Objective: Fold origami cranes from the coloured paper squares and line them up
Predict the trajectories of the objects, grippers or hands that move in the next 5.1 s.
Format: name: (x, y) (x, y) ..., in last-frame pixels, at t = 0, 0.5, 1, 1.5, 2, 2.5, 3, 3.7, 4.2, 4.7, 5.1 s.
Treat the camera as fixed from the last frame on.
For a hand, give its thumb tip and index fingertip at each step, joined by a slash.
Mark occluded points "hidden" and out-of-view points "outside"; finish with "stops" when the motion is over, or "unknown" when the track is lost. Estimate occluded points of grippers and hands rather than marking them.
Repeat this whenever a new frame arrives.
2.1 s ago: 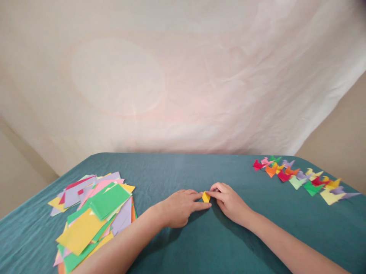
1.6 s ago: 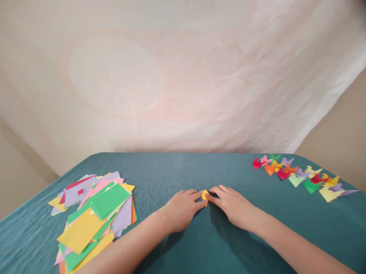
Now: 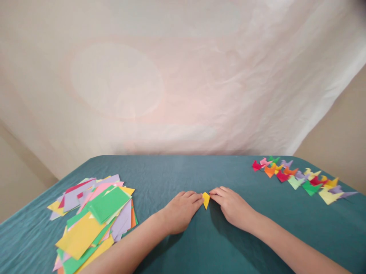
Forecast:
left hand: (192, 214)/(208, 201) (194, 212)/(208, 202) (196, 212)/(207, 202) (196, 213)/(208, 201) (195, 212)/(207, 202) (190, 209)/(208, 203) (194, 210)/(207, 206) (193, 207)/(207, 206) (207, 200)/(205, 203) (204, 204)/(204, 192) (206, 204)/(207, 193)
right hand: (221, 202)/(208, 201) (219, 199)/(207, 198) (214, 210)/(205, 212) (220, 198)/(209, 204) (218, 197)/(210, 201) (215, 201)/(207, 200) (211, 204)/(203, 198) (210, 196)/(204, 198) (210, 193)/(206, 196) (210, 194)/(206, 193) (210, 193)/(213, 191)

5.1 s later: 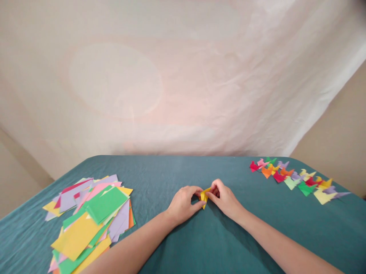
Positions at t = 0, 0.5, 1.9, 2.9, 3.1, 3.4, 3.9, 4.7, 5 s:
left hand: (204, 204)/(205, 193) (205, 205)/(204, 193) (206, 207)/(207, 199) (207, 211)/(209, 198) (207, 211)/(210, 199) (208, 212)/(210, 200) (207, 212)/(210, 202) (205, 212)/(206, 204) (204, 209)/(204, 206)
right hand: (208, 193)/(211, 192) (208, 194)/(207, 196) (211, 203)/(206, 201) (214, 204)/(206, 201) (215, 205)/(206, 201) (216, 204)/(205, 202) (214, 200)/(203, 196) (212, 203)/(206, 202) (212, 203)/(207, 201)

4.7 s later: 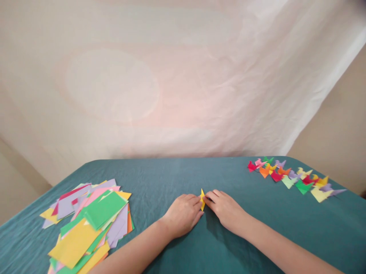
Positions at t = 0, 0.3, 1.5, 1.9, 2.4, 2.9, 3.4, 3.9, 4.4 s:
left hand: (204, 214)/(205, 206) (203, 211)/(203, 208) (201, 217)/(203, 216) (198, 216)/(207, 207) (199, 216)/(204, 206) (199, 215)/(206, 205) (197, 214)/(205, 204) (197, 214)/(202, 209) (197, 215)/(202, 210)
right hand: (210, 205)/(205, 203) (210, 205)/(206, 203) (217, 206)/(203, 201) (215, 205)/(204, 202) (221, 213)/(202, 204) (226, 219)/(203, 211) (218, 205)/(203, 200) (212, 204)/(205, 200) (211, 204)/(204, 199)

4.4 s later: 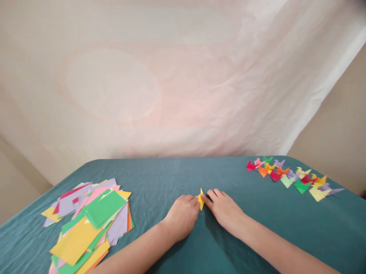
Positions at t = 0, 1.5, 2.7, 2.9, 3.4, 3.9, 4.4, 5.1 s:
left hand: (196, 214)/(200, 209) (196, 208)/(207, 200) (200, 202)/(204, 201) (200, 199)/(203, 201) (199, 198)/(202, 199) (198, 199)/(202, 200) (199, 203)/(208, 191) (203, 202)/(206, 199)
right hand: (210, 204)/(203, 198) (217, 206)/(204, 201) (224, 212)/(203, 200) (226, 212)/(203, 199) (225, 213)/(201, 205) (224, 210)/(204, 203) (211, 200)/(209, 203) (209, 204)/(210, 206)

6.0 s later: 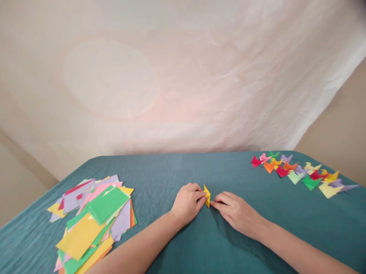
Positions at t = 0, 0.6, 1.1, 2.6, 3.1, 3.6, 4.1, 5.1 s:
left hand: (205, 198)/(208, 198) (206, 199)/(209, 198) (206, 200)/(209, 199) (204, 196)/(208, 197) (202, 192)/(204, 194) (202, 198)/(208, 195) (210, 208)/(210, 196) (211, 218)/(209, 195)
right hand: (219, 208)/(210, 207) (217, 210)/(209, 208) (218, 212)/(209, 210) (217, 210)/(206, 208) (221, 210)/(205, 208) (220, 210)/(205, 207) (219, 211)/(204, 207) (227, 206)/(209, 196)

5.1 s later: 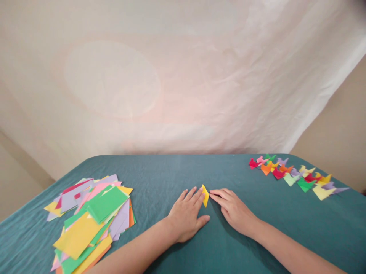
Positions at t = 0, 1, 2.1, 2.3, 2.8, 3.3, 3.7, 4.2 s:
right hand: (225, 206)/(208, 196) (222, 200)/(208, 196) (210, 201)/(200, 195) (209, 201)/(199, 196) (209, 202)/(200, 198) (211, 203)/(203, 202) stops

